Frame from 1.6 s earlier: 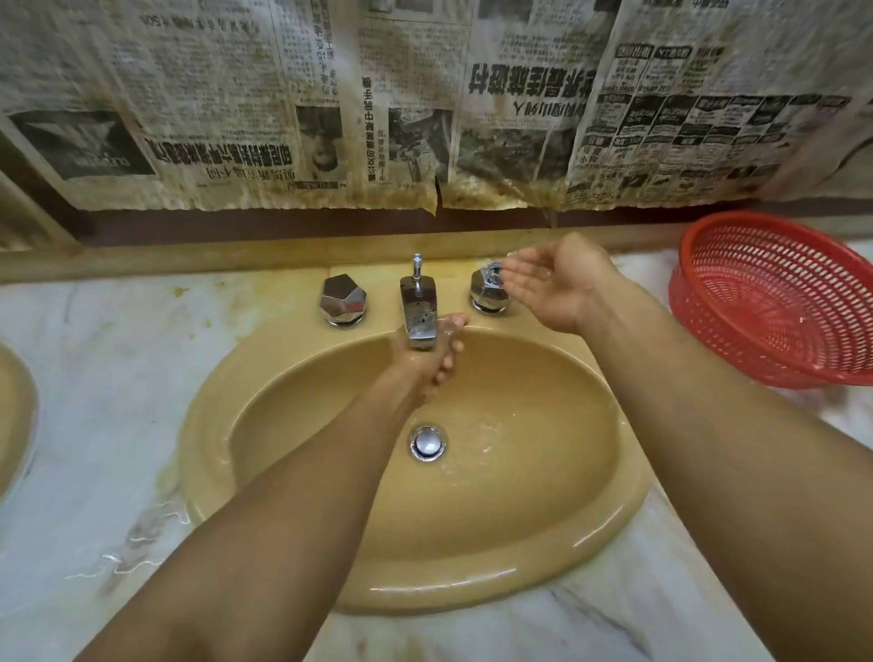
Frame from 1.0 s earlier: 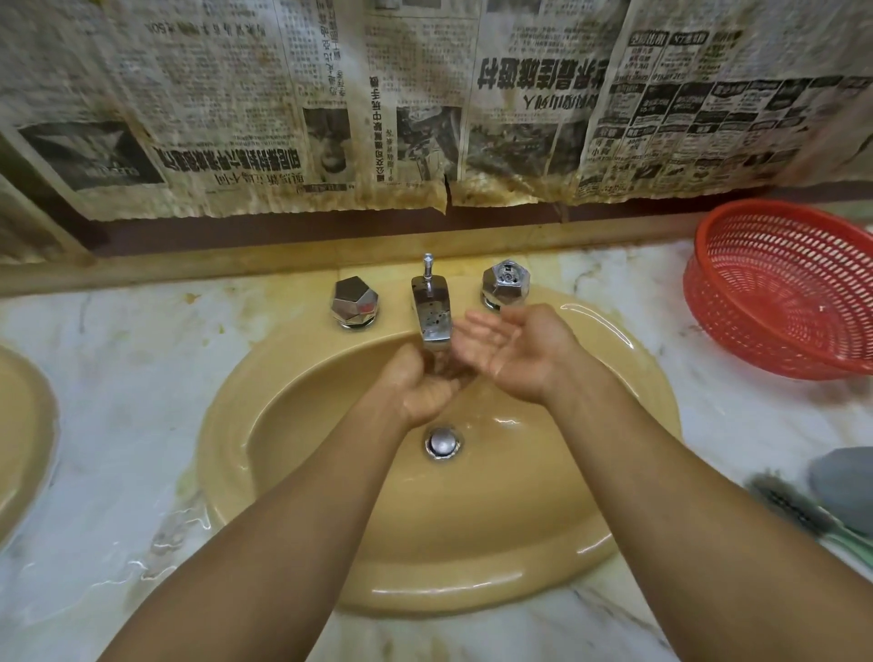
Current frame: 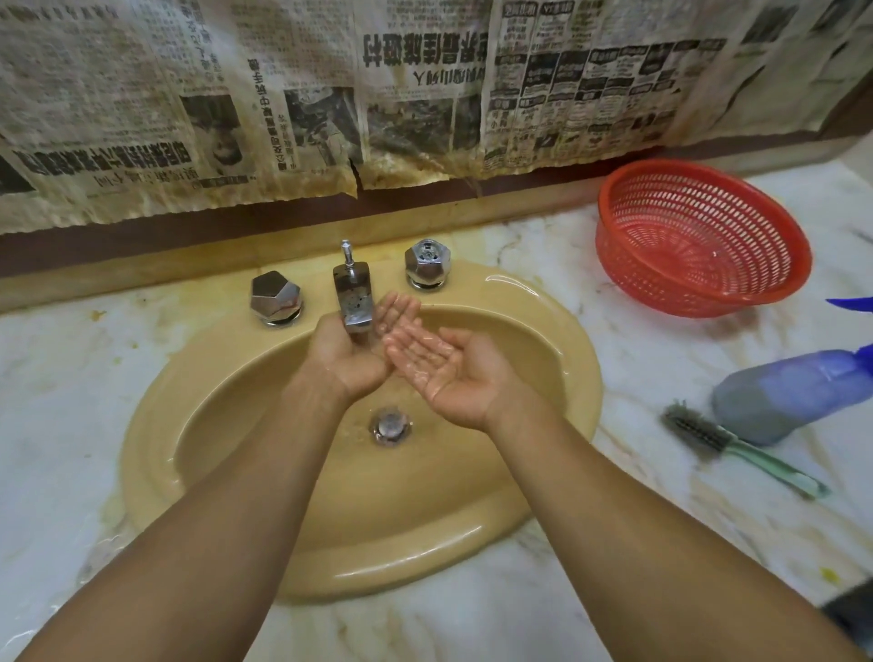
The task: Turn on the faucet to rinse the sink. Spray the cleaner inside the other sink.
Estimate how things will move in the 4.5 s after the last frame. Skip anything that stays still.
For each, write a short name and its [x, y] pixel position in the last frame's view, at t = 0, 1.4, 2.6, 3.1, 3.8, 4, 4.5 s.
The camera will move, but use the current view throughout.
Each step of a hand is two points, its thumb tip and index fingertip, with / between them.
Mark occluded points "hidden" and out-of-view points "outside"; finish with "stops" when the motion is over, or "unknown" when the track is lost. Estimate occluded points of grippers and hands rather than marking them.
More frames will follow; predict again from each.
left hand: [371, 312]/[403, 299] [366, 529]/[365, 535] [363, 369]/[378, 372] [301, 448]/[310, 441] [376, 476]/[387, 467] [450, 483]/[465, 478] [768, 471]/[731, 491]
right hand: [430, 334]/[396, 333] [353, 482]/[355, 519] [423, 274]/[401, 249] [399, 260]/[426, 254] [524, 434]/[545, 386] [684, 454]/[694, 410] outside

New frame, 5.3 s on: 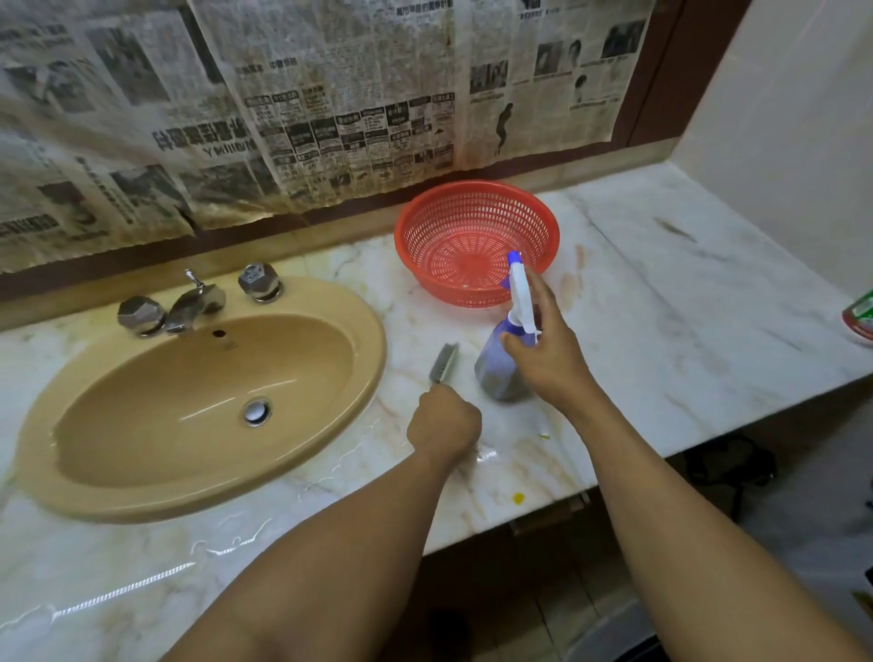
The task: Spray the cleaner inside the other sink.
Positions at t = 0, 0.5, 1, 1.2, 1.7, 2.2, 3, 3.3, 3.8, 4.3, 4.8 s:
green-handled scrub brush: [439, 378] [338, 399] outside outside outside outside stops
translucent purple spray bottle with white trigger head: [510, 341] [450, 366] [30, 496] outside outside outside outside outside outside outside outside
left hand: [458, 410]/[448, 403] [331, 413]/[328, 428] outside outside outside outside outside outside outside outside outside
right hand: [504, 335]/[520, 275] [430, 337]/[425, 293] outside outside outside outside outside outside outside outside outside

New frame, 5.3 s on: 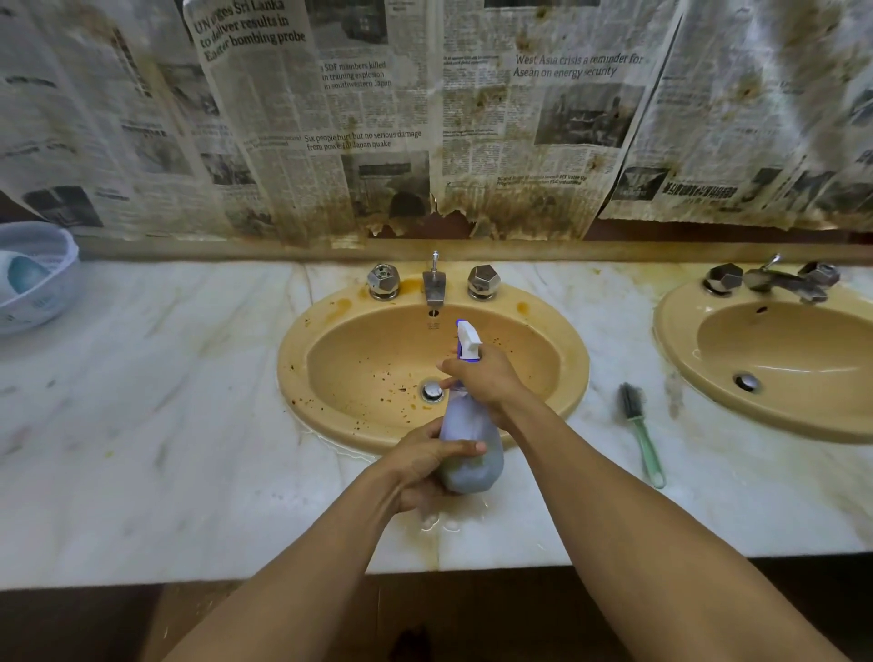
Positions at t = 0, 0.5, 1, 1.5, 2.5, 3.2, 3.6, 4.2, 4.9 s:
translucent purple spray bottle with white trigger head: [471, 416] [472, 420] [460, 416] [444, 413] [406, 411] [415, 414] [407, 478] [410, 538] [444, 510]
left hand: [490, 452]/[483, 428] [497, 458]/[486, 429] [482, 454]/[475, 422] [467, 445]/[453, 414] [424, 446]/[410, 409] [432, 454]/[421, 415] [433, 516]/[415, 473] [436, 586]/[415, 534] [476, 551]/[455, 516]
right hand: [437, 363]/[449, 361] [452, 366]/[452, 371] [421, 364]/[438, 363] [402, 365]/[419, 355] [392, 356]/[398, 360] [388, 360]/[405, 360] [373, 418]/[386, 419] [364, 482]/[379, 472] [405, 459]/[409, 451]

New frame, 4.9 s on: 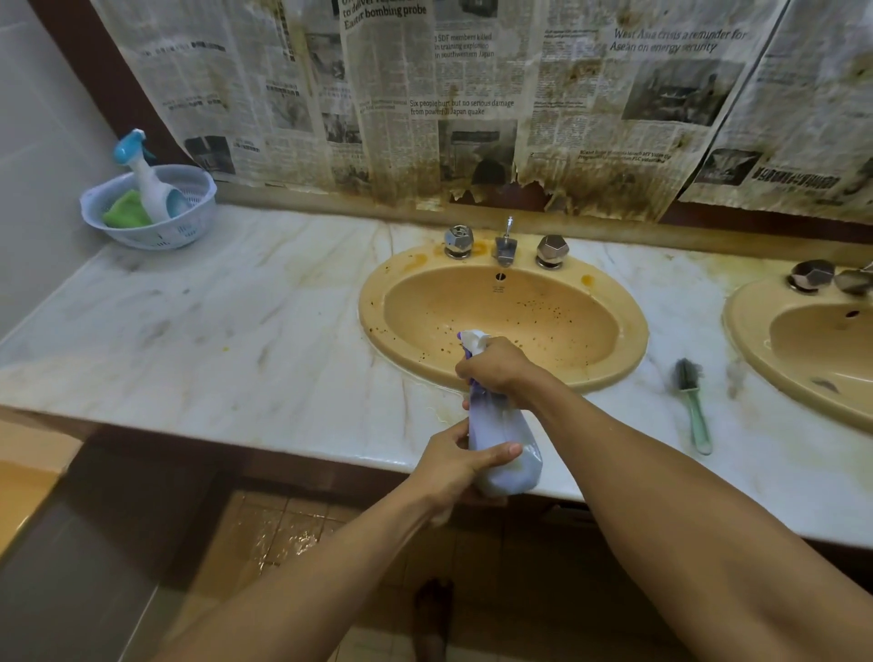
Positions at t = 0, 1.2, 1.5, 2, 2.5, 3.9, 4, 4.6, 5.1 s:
translucent purple spray bottle with white trigger head: [495, 420] [585, 371] [576, 374] [519, 371] [437, 357] [416, 473] [416, 469] [410, 462] [480, 512]
left hand: [521, 448]/[504, 428] [605, 389]/[592, 382] [597, 397]/[583, 385] [542, 389]/[524, 375] [458, 378]/[443, 366] [437, 518]/[422, 468] [435, 509]/[418, 462] [423, 499]/[415, 464] [495, 567]/[483, 516]
right hand: [465, 376]/[470, 371] [575, 332]/[578, 326] [559, 334]/[562, 323] [499, 330]/[496, 324] [416, 319]/[416, 313] [403, 413]/[397, 398] [404, 408]/[389, 385] [400, 406]/[391, 373] [475, 447]/[474, 422]

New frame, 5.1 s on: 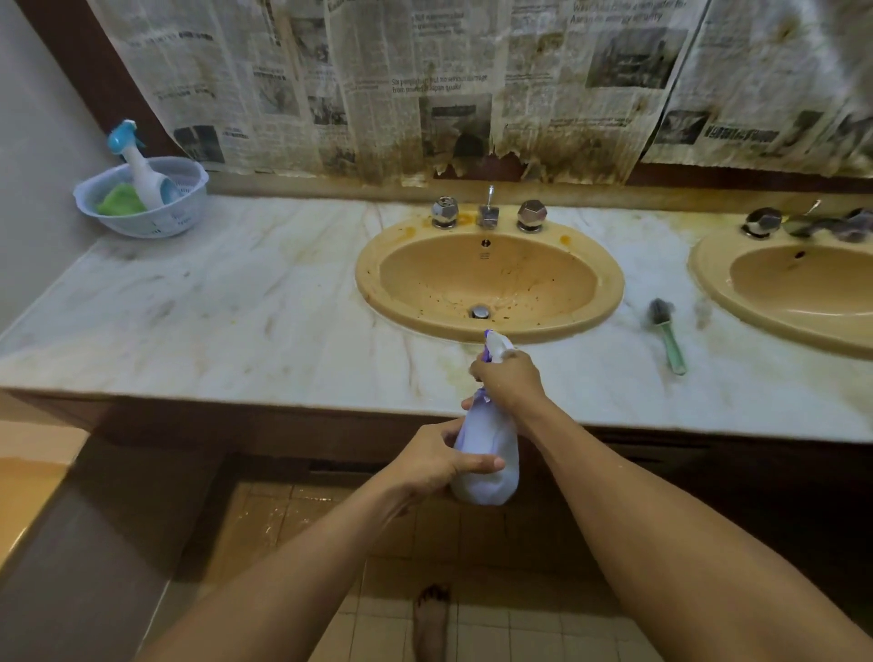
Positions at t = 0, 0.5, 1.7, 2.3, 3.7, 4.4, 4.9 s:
translucent purple spray bottle with white trigger head: [488, 426] [533, 444] [455, 415] [553, 442] [578, 446] [570, 448] [635, 422]
left hand: [507, 462]/[490, 433] [551, 483]/[536, 444] [474, 446]/[457, 423] [572, 479]/[554, 443] [607, 488]/[577, 446] [596, 490]/[567, 447] [659, 454]/[628, 424]
right hand: [479, 372]/[477, 350] [518, 382]/[523, 381] [438, 363]/[441, 359] [546, 384]/[544, 384] [559, 388]/[555, 390] [561, 389]/[558, 383] [626, 367]/[623, 367]

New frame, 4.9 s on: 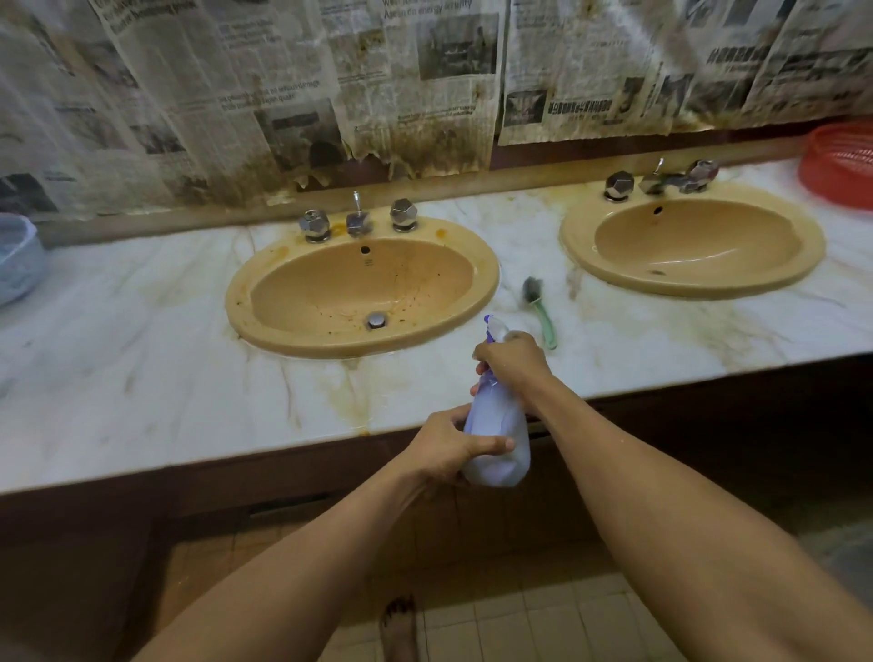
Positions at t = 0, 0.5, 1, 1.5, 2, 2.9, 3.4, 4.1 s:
translucent purple spray bottle with white trigger head: [496, 410] [488, 403] [487, 365] [492, 318] [504, 282] [452, 258] [419, 255] [380, 247]
left hand: [514, 438]/[495, 412] [507, 431]/[489, 407] [494, 389]/[489, 375] [498, 337]/[495, 330] [520, 291]/[511, 292] [471, 267]/[461, 269] [436, 268]/[428, 264] [399, 256]/[391, 253]
right hand: [480, 357]/[482, 356] [471, 347]/[473, 351] [486, 316]/[485, 308] [490, 273]/[492, 276] [491, 244]/[493, 243] [438, 226]/[440, 227] [404, 224]/[403, 228] [357, 221]/[358, 223]

